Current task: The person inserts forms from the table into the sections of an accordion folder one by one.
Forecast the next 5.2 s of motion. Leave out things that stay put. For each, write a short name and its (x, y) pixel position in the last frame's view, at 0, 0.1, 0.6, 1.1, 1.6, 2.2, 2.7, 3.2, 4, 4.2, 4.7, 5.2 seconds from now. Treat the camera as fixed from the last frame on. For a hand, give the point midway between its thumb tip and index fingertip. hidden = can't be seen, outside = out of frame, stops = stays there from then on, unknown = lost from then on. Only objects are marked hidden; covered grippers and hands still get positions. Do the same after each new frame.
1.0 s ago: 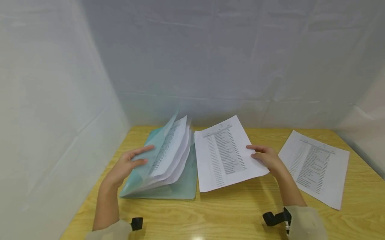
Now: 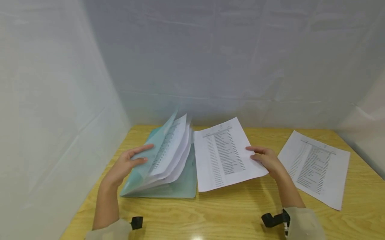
printed paper form: (226, 155) (224, 155) (220, 155) (214, 155) (209, 154) (203, 155) (200, 155) (196, 156) (192, 158) stops
right hand: (243, 150) (241, 151) (235, 150) (231, 151) (226, 151) (220, 152) (217, 154) (213, 154) (205, 155) (203, 156) (200, 156) (197, 157)

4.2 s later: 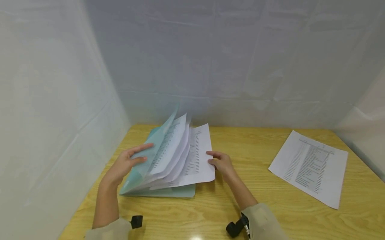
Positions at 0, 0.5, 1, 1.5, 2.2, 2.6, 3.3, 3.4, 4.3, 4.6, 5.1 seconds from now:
printed paper form: (191, 157) (191, 157) (191, 158) (190, 159) (190, 160) (191, 159) (188, 161) (188, 162) (185, 163) (185, 163) hidden
right hand: (203, 155) (199, 155) (196, 156) (192, 157) (195, 157) (197, 158) (189, 158) (188, 158) (181, 162) (183, 162) (197, 157)

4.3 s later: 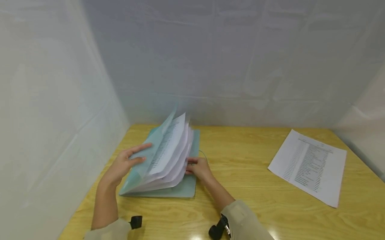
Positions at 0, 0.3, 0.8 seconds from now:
right hand: (181, 162) (182, 161) (197, 157)

